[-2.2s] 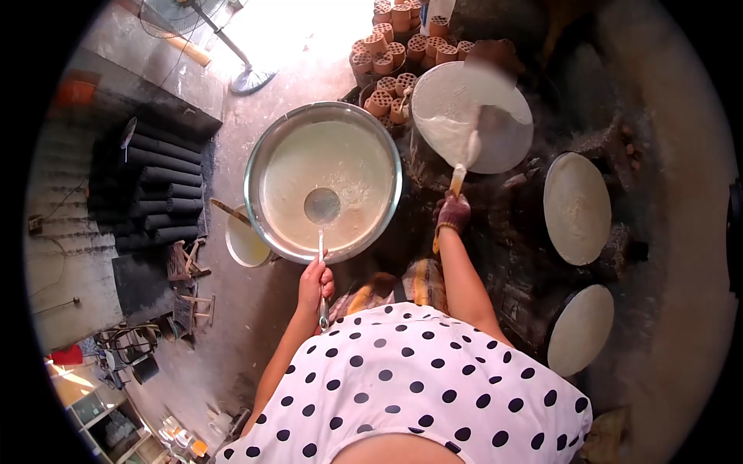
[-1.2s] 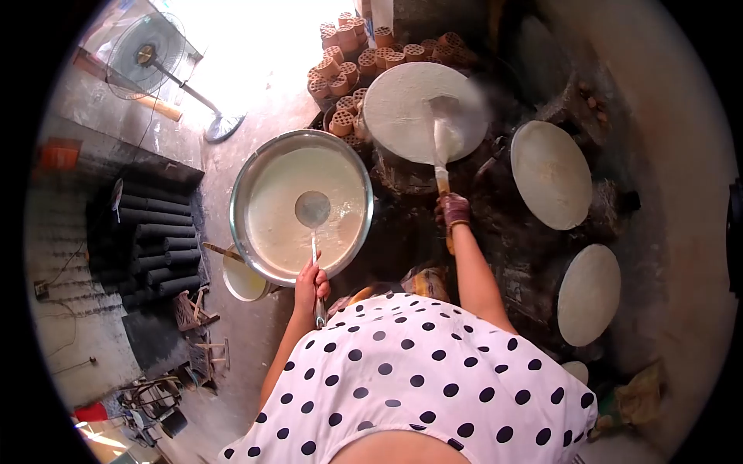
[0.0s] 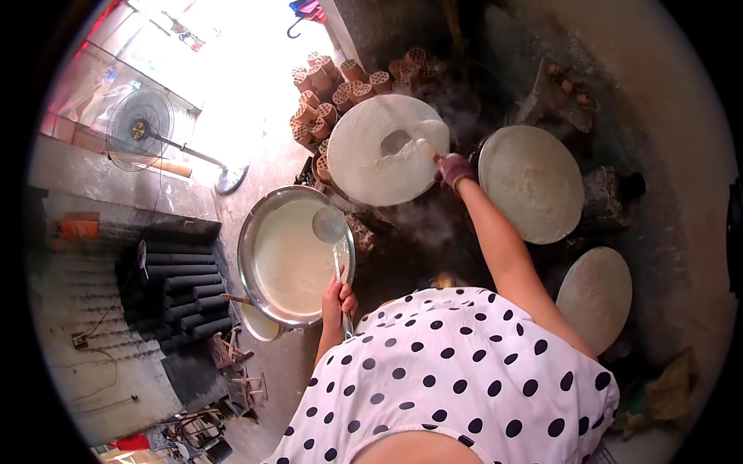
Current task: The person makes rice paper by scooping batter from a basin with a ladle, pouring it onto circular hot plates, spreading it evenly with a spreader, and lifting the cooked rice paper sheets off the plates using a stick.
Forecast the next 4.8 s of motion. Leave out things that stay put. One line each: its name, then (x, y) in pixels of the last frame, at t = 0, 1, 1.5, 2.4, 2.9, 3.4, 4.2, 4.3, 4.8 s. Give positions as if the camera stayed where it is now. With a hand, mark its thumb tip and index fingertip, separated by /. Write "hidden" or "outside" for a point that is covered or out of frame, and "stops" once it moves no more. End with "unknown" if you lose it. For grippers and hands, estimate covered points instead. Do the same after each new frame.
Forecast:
metal ladle: (336, 252) (343, 245) (356, 183) (340, 258) (438, 238) (425, 228) (419, 202) (423, 204) (424, 212)
long wooden-handled spreader: (423, 145) (424, 159) (429, 186) (399, 243) (541, 250) (488, 196) (564, 138) (562, 138) (588, 132)
round rice paper sheet: (531, 183) (531, 183) (531, 183) (531, 183) (531, 183) (531, 183) (531, 183) (529, 185) (548, 174)
left hand: (337, 280)/(343, 266) (341, 273)/(346, 261) (364, 197)/(369, 194) (334, 277)/(342, 270) (411, 267)/(428, 254) (416, 264)/(423, 249) (413, 248)/(416, 232) (418, 248)/(418, 231) (412, 242)/(420, 229)
right hand: (436, 161)/(436, 168) (444, 177)/(445, 175) (437, 217)/(439, 203) (411, 264)/(416, 261) (524, 274)/(526, 282) (481, 232)/(485, 244) (573, 170)/(581, 175) (573, 168)/(582, 173) (600, 172)/(603, 174)

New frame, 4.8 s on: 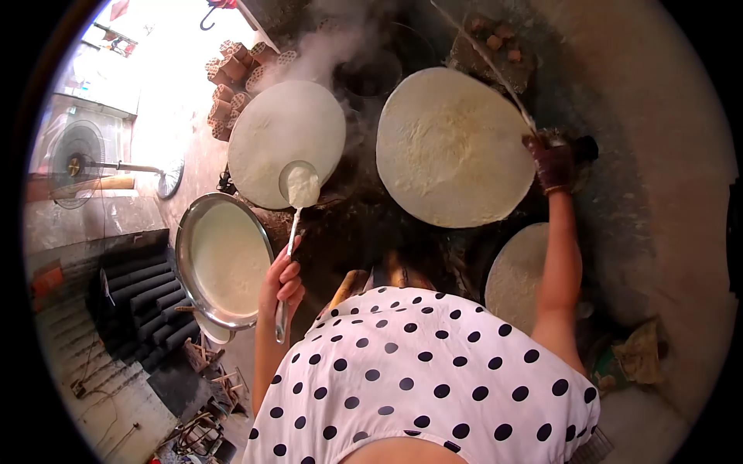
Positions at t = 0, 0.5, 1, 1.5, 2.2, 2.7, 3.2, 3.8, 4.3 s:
metal ladle: (296, 220) (327, 249) (413, 374) (437, 455) (344, 442) (231, 325) (238, 286) (117, 316) (188, 318)
long wooden-handled spreader: (511, 90) (539, 250) outside outside (446, 453) (283, 338) (259, 308) (168, 318) (252, 331)
round rice paper sheet: (455, 147) (472, 235) outside outside outside hidden hidden hidden hidden
left hand: (285, 257)/(296, 239) (307, 278)/(322, 262) (386, 372)/(398, 374) (422, 458)/(427, 454) (313, 448)/(330, 442) (232, 340)/(236, 333) (237, 296)/(240, 295) (128, 335)/(126, 318) (191, 339)/(196, 328)
right hand: (528, 139)/(534, 140) (506, 271)/(502, 274) outside outside (414, 457)/(417, 452) (302, 371)/(304, 358) (273, 328)/(272, 317) (193, 353)/(192, 334) (276, 365)/(271, 357)

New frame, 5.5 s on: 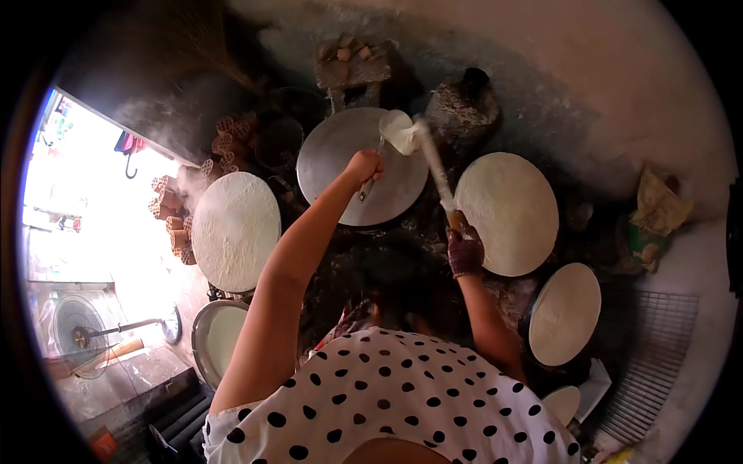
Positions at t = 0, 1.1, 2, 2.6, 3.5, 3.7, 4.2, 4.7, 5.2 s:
metal ladle: (382, 145) (264, 143) (283, 235) (290, 234) (293, 244) (295, 249) (296, 267) (307, 297) (289, 310)
long wooden-handled spreader: (441, 183) (382, 152) (372, 150) (364, 155) (374, 144) (361, 165) (369, 169) (366, 176) (326, 208)
left hand: (381, 155)/(381, 161) (274, 176)/(271, 161) (290, 265)/(291, 250) (299, 268)/(300, 252) (301, 276)/(302, 260) (303, 279)/(304, 264) (306, 296)/(305, 280) (318, 324)/(316, 309) (298, 337)/(299, 323)
right hand: (452, 228)/(459, 213) (395, 186)/(398, 175) (390, 175)/(390, 165) (392, 173)/(389, 163) (402, 159)/(402, 151) (400, 171)/(390, 161) (405, 170)/(392, 159) (410, 172)/(399, 166) (337, 234)/(338, 239)

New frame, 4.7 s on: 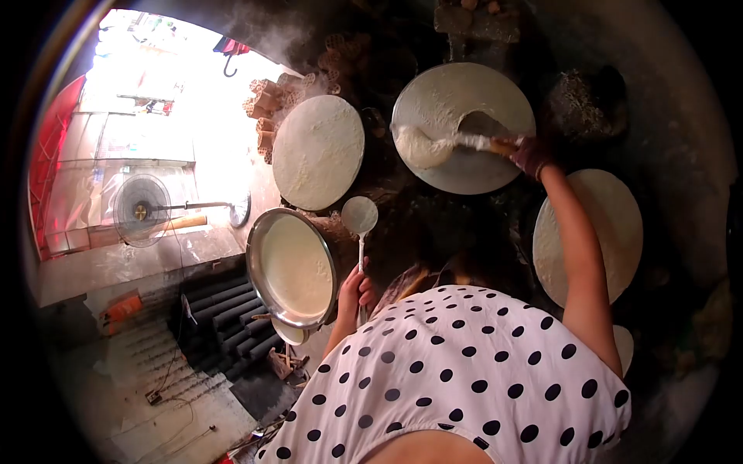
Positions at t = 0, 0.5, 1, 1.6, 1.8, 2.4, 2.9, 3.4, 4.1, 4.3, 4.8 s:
metal ladle: (361, 244) (339, 250) (314, 268) (327, 259) (332, 251) (363, 231) (364, 232) (372, 237) (427, 164) (386, 176) (383, 234)
long wooden-handled spreader: (467, 140) (414, 159) (404, 177) (437, 190) (492, 191) (522, 156) (511, 173) (493, 167) (461, 173) (491, 170) (447, 201)
left hand: (361, 274)/(366, 258) (337, 278)/(345, 264) (312, 293)/(319, 280) (322, 286)/(331, 274) (327, 279)/(335, 265) (352, 262)/(363, 246) (353, 265)/(364, 249) (361, 264)/(373, 251) (433, 179)/(438, 180) (382, 205)/(395, 197) (372, 257)/(384, 245)
right hand: (514, 155)/(505, 143) (417, 190)/(417, 195) (399, 200)/(398, 207) (443, 223)/(440, 232) (495, 225)/(491, 234) (518, 181)/(513, 185) (504, 199)/(509, 191) (502, 200)/(500, 195) (464, 212)/(463, 211) (498, 208)/(498, 198) (466, 231)/(474, 216)

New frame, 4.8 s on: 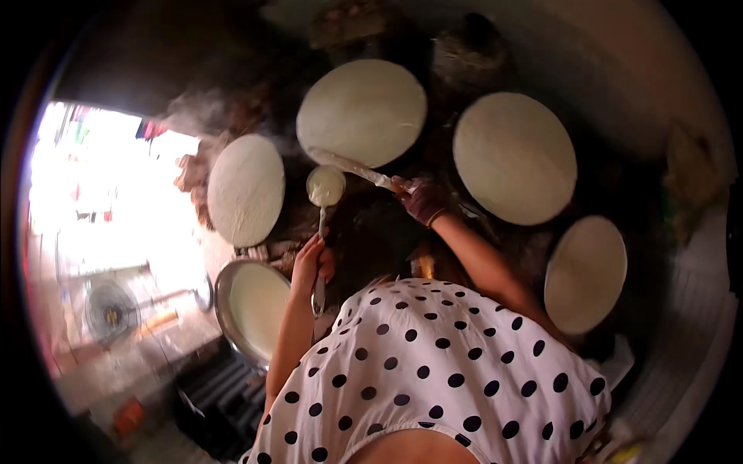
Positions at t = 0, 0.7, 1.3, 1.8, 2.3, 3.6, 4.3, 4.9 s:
metal ladle: (323, 217) (490, 313) (529, 379) (532, 387) (524, 379) (549, 414) (293, 382) (278, 351)
long wooden-handled spreader: (371, 175) (522, 338) (572, 365) (565, 367) (573, 361) outside (414, 369) (301, 362)
round rice paper sheet: hidden (559, 391) (559, 391) (559, 391) (559, 391) (556, 434) stops
left hand: (320, 241)/(327, 228) (453, 340)/(465, 323) (506, 393)/(511, 384) (514, 396)/(520, 390) (502, 393)/(509, 384) (534, 425)/(537, 417) (287, 390)/(296, 386) (282, 361)/(284, 360)
right hand: (399, 194)/(401, 179) (496, 361)/(499, 365) (553, 388)/(557, 388) (549, 382)/(555, 386) (560, 379)/(560, 380) (526, 442)/(521, 447) (403, 391)/(403, 385) (314, 371)/(314, 362)

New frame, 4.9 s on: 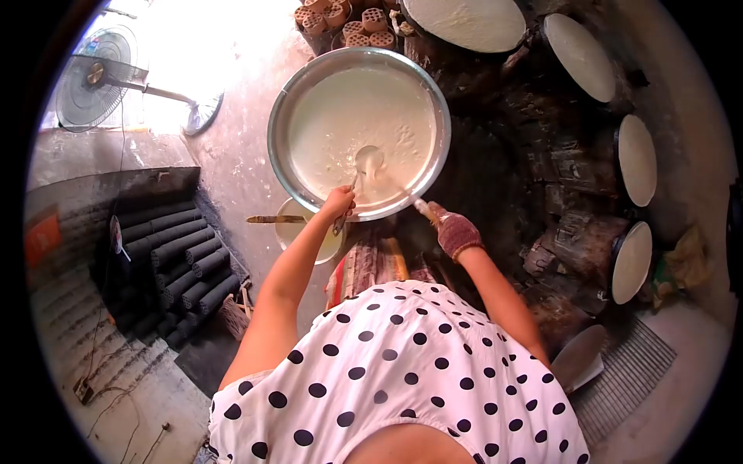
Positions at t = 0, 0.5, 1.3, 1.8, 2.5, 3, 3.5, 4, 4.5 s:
metal ladle: (359, 177) (377, 151) (491, 159) (595, 325) (576, 389) (596, 372) (618, 347) (624, 335) (620, 338)
long wooden-handled spreader: (413, 200) (410, 192) (509, 219) (557, 345) (548, 403) (564, 379) (558, 378) (563, 376) (570, 372)
left hand: (353, 195)/(358, 195) (377, 169)/(382, 160) (460, 196)/(471, 180) (594, 320)/(592, 322) (572, 386)/(568, 386) (592, 367)/(591, 365) (618, 340)/(614, 341) (624, 329)/(619, 330) (619, 334)/(614, 334)
right hand: (436, 218)/(434, 207) (423, 235)/(423, 212) (503, 269)/(516, 256) (523, 361)/(537, 363) (530, 404)/(533, 406) (558, 373)/(554, 373) (553, 369)/(548, 372) (552, 375)/(551, 377) (557, 374)/(555, 375)

